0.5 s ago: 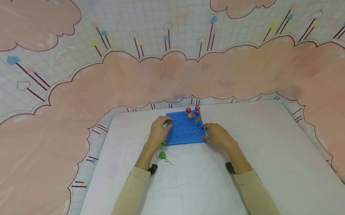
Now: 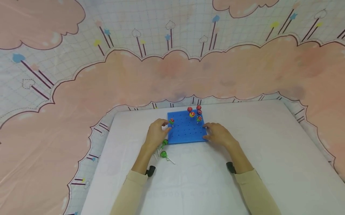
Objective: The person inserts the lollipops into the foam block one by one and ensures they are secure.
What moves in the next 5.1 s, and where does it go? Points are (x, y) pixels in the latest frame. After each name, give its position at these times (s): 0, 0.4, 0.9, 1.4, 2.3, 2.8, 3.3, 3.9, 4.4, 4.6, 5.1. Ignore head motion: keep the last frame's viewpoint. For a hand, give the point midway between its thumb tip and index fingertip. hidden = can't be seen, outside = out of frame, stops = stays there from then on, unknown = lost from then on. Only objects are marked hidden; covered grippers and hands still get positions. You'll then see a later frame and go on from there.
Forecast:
green lollipop: (165, 142) (165, 142) (165, 142) (166, 141) (165, 141) (165, 136) (166, 131) (169, 124) (172, 121) (173, 120) (175, 120)
left hand: (167, 125) (165, 134) (163, 143) (163, 143) (162, 142) (163, 137) (166, 130) (170, 125) (172, 122) stops

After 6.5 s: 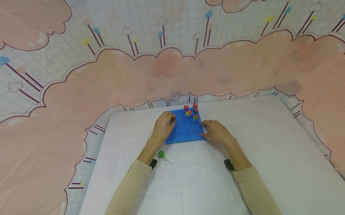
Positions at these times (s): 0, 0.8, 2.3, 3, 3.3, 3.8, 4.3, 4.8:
green lollipop: hidden hidden (155, 143) (155, 142) (154, 139) (152, 135) (151, 131) (155, 130)
left hand: (172, 121) (172, 122) (154, 139) (153, 142) (153, 140) (150, 135) (149, 132) (153, 130)

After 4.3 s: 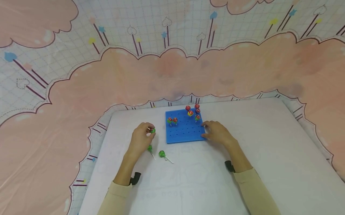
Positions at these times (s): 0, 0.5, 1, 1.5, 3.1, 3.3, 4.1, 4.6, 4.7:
green lollipop: (153, 130) (157, 129) (162, 127) (165, 126) (169, 125) stops
left hand: (151, 131) (155, 130) (160, 128) (163, 126) (167, 126) stops

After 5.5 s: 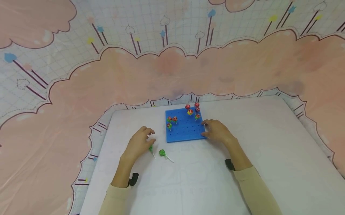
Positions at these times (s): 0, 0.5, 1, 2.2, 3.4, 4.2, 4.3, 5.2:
green lollipop: (150, 148) (149, 146) (149, 146) (158, 132) (169, 126) (173, 124) stops
left hand: (151, 137) (148, 145) (148, 146) (156, 132) (168, 127) (173, 124) stops

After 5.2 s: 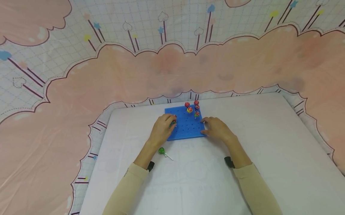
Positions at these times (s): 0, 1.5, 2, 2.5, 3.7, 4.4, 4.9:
green lollipop: (161, 150) (161, 150) (161, 150) (161, 151) (157, 147) (155, 135) (161, 127)
left hand: (173, 123) (162, 126) (157, 143) (158, 152) (156, 147) (155, 135) (159, 127)

